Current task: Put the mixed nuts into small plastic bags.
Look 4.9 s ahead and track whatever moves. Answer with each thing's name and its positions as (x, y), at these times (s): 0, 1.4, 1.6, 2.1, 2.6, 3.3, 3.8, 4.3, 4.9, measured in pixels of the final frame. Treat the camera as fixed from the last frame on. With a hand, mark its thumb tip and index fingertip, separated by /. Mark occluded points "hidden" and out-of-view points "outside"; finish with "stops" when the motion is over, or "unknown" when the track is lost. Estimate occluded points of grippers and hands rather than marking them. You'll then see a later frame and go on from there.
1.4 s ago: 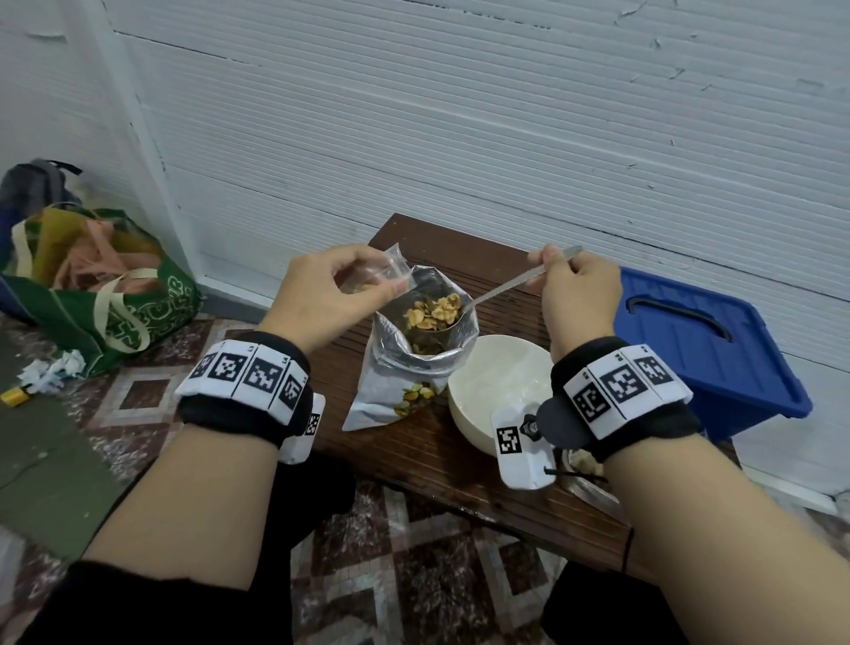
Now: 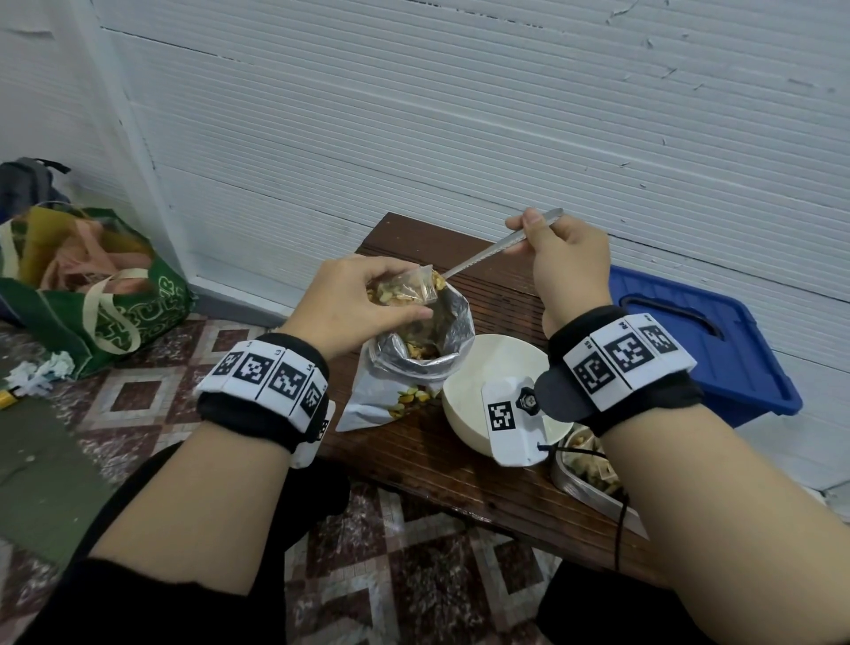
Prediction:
metal spoon: (475, 258) (437, 305) (448, 315) (485, 294) (503, 250) (492, 249) (505, 226) (515, 241) (455, 312)
small clear zip bag: (402, 287) (386, 275) (386, 276) (378, 272) (391, 284) (405, 286) (389, 275) (370, 261) (375, 260)
left hand: (432, 315)/(421, 273) (422, 301)/(410, 267) (423, 299)/(411, 269) (410, 300)/(399, 263) (423, 314)/(409, 271) (438, 314)/(428, 268) (426, 299)/(413, 266) (408, 279)/(391, 254) (415, 265)/(397, 232)
right hand: (530, 215)/(509, 240) (434, 299)/(436, 319) (457, 283)/(445, 305) (540, 247)/(513, 262) (568, 201)/(539, 224) (552, 200)/(521, 216) (572, 171)/(540, 186) (593, 195)/(558, 207) (458, 277)/(470, 301)

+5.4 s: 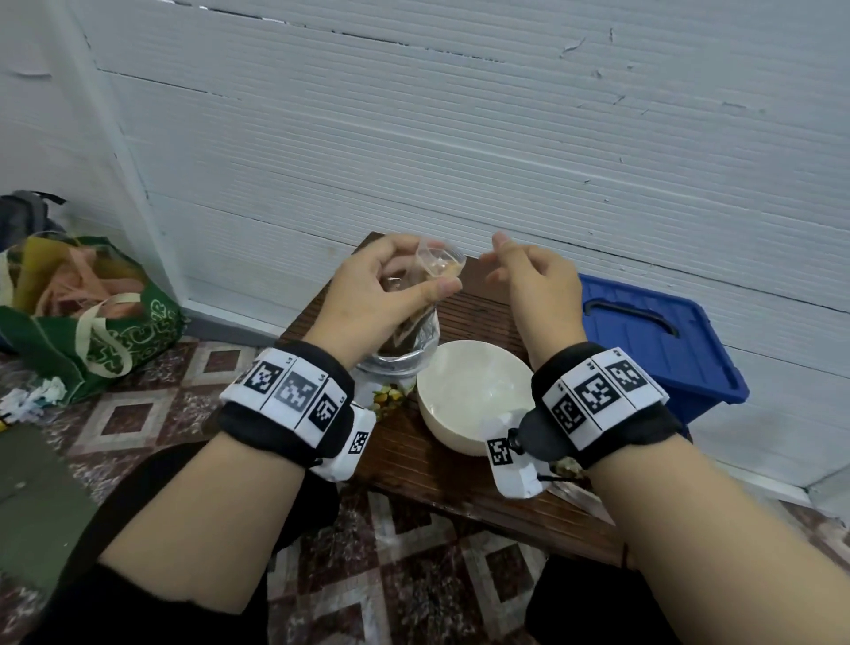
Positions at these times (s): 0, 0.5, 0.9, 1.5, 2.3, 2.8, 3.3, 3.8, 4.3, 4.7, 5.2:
small clear zip bag: (422, 279) (563, 348) (658, 443) (643, 462) hidden hidden hidden hidden hidden hidden hidden
small clear zip bag: hidden hidden hidden hidden hidden (516, 353) (523, 376) (545, 371) (552, 390) (547, 386) (537, 365)
left hand: (464, 288)/(449, 250) (602, 374)/(587, 330) (591, 414)/(584, 395) (524, 400)/(515, 399) (496, 400)/(493, 401) (501, 345)/(504, 346) (523, 332)/(515, 337) (560, 388)/(522, 311) (570, 439)/(562, 368) (582, 430)/(568, 364) (561, 396)/(561, 352)
right hand: (496, 233)/(476, 262) (601, 335)/(599, 362) (692, 416)/(689, 438) (639, 458)/(653, 469) (539, 381)/(546, 385) (527, 369)/(536, 359) (538, 393)/(539, 392) (567, 377)/(568, 385) (563, 365)/(561, 384) (565, 379)/(565, 387) (585, 343)/(568, 359)

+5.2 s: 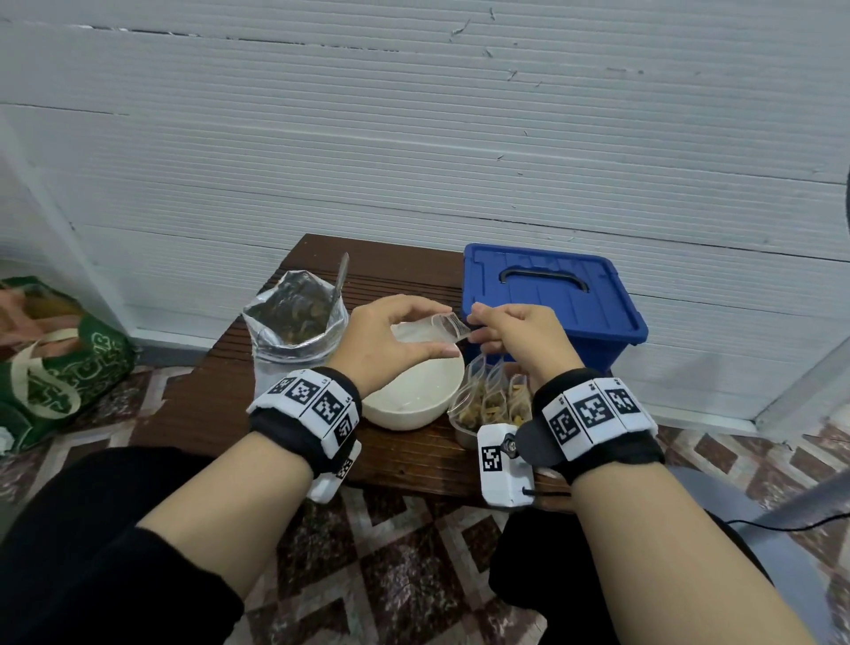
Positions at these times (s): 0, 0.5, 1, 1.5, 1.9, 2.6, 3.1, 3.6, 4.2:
metal spoon: (336, 291) (336, 291) (334, 293) (322, 306) (327, 316) (367, 286) (370, 274) (346, 269) (341, 229)
small clear zip bag: (436, 331) (306, 237) (247, 261) (269, 278) (265, 281) (242, 275) (266, 292) (285, 295) (246, 262)
left hand: (458, 356)/(452, 315) (348, 258)/(324, 209) (280, 269)/(262, 247) (301, 290)/(291, 264) (298, 291)/(288, 265) (282, 294)/(265, 257) (298, 315)/(297, 278) (320, 313)/(314, 290) (273, 263)/(268, 257)
right hand: (478, 303)/(467, 322) (383, 267)/(382, 291) (332, 270)/(338, 265) (319, 287)/(318, 296) (320, 298)/(328, 318) (401, 250)/(390, 264) (404, 237)/(391, 249) (368, 239)/(359, 249) (373, 209)/(364, 208)

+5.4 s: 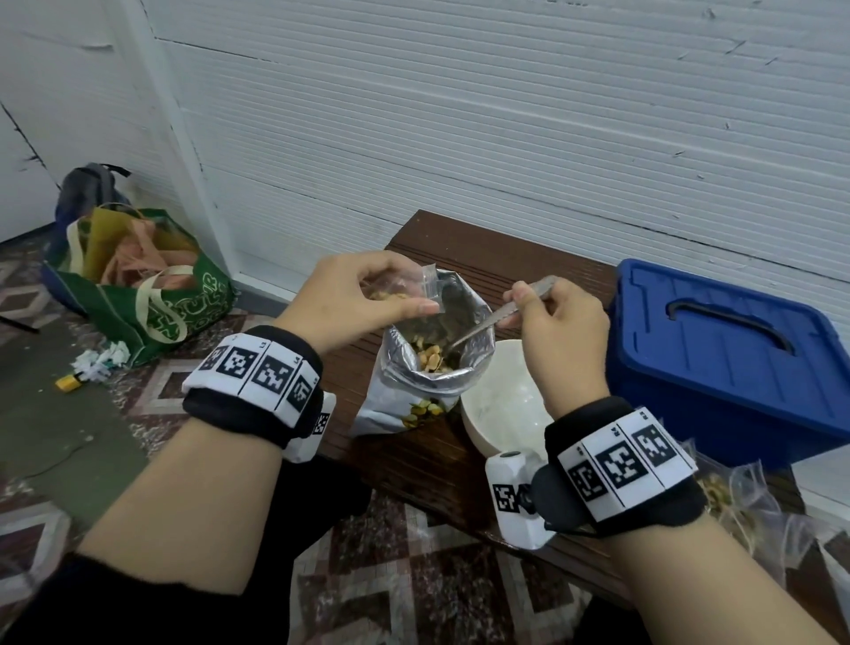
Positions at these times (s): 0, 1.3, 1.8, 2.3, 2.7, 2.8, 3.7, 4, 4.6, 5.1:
metal spoon: (489, 321) (522, 287) (512, 277) (528, 257) (550, 259) (547, 264) (476, 328) (505, 313) (542, 264) (501, 251)
small clear zip bag: (404, 286) (423, 301) (427, 297) (411, 285) (398, 273) (393, 268) (398, 280) (392, 274) (398, 287) (418, 285)
left hand: (437, 310)/(428, 284) (453, 337)/(447, 291) (459, 333)/(451, 284) (448, 311)/(435, 284) (434, 292)/(422, 275) (427, 285)/(419, 272) (433, 299)/(428, 284) (427, 291)/(424, 279) (432, 313)/(427, 284) (453, 316)/(441, 275)
right hand: (523, 285)/(506, 307) (582, 253)/(561, 265) (565, 247)/(548, 252) (577, 229)/(561, 233) (621, 226)/(601, 233) (611, 224)/(594, 239) (492, 288)/(489, 319) (559, 268)/(536, 290) (613, 213)/(587, 233) (553, 203)/(529, 221)

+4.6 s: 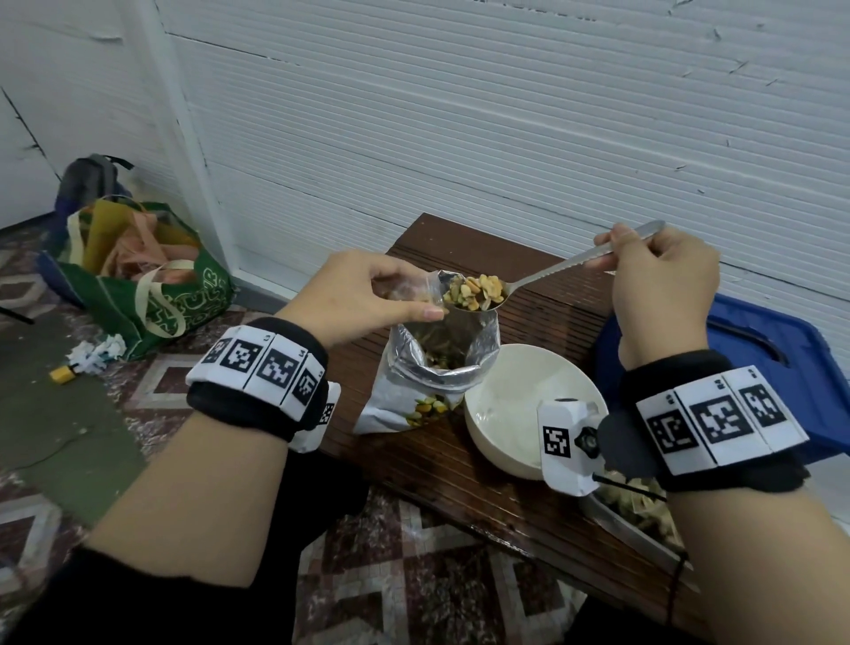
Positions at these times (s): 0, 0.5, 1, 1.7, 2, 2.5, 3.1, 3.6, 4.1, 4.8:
metal spoon: (550, 271) (511, 258) (562, 271) (480, 325) stops
small clear zip bag: (409, 289) (429, 288) (406, 270) (414, 259) (448, 265) (630, 318) (771, 485) (779, 544) (768, 563) (765, 570)
left hand: (442, 315)/(437, 287) (462, 319)/(450, 278) (444, 292)/(430, 277) (438, 256)/(434, 231) (469, 240)/(473, 223) (654, 320)/(656, 286) (693, 455)/(686, 429) (682, 467)/(679, 452) (680, 464)/(676, 449) (560, 429)/(541, 397)
right hand: (620, 224)/(595, 242) (564, 213)/(540, 229) (634, 233)/(611, 250) (485, 298)/(489, 314) (551, 252)/(526, 275) (683, 287)/(663, 322) (809, 441)/(813, 485) (814, 514)/(822, 546) (759, 533)/(772, 558) (766, 531)/(781, 546)

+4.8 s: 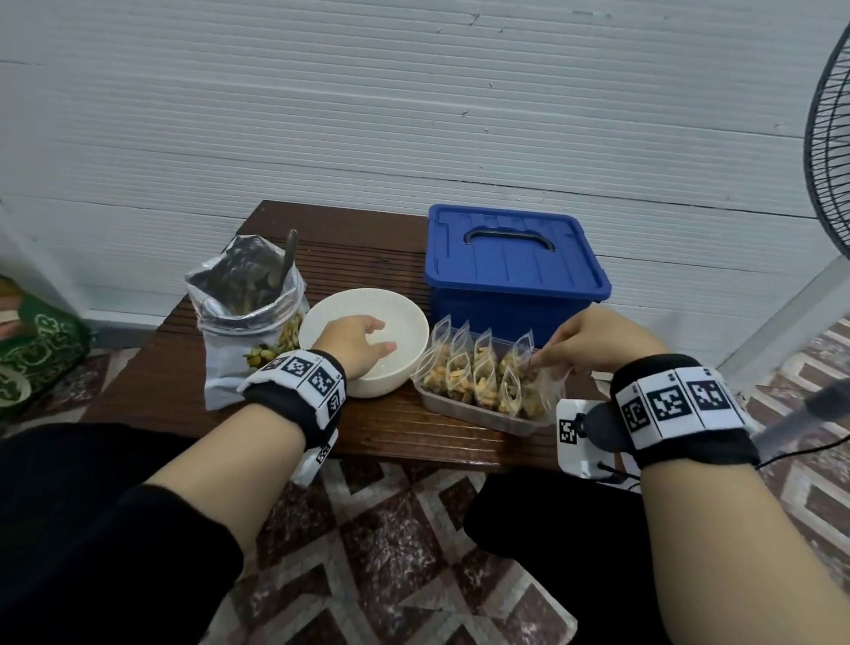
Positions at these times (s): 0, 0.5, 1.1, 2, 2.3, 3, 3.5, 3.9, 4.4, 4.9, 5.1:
metal spoon: (284, 267) (284, 267) (284, 267) (284, 267) (284, 267) (284, 267) (284, 267) (280, 271) (266, 276) (279, 285) (296, 278)
small clear zip bag: hidden hidden (433, 269) (446, 321) (437, 311) (408, 290) (211, 186) (143, 212) (196, 241) (202, 245) (171, 228)
left hand: (394, 345)/(379, 326) (390, 343)/(386, 345) (415, 276)/(409, 271) (466, 365)/(465, 290) (465, 331)/(445, 298) (432, 317)/(422, 272) (245, 200)/(215, 154) (179, 202)/(144, 178) (229, 248)/(207, 225) (233, 251)/(214, 225) (208, 233)/(184, 205)
right hand: (528, 362)/(541, 370) (522, 347)/(539, 362) (449, 280)/(461, 302) (457, 301)/(461, 311) (456, 297)/(460, 309) (443, 251)/(440, 281) (320, 225)/(330, 249) (276, 237)/(285, 237) (258, 258)/(257, 265) (276, 246)/(264, 263) (321, 228)/(305, 243)

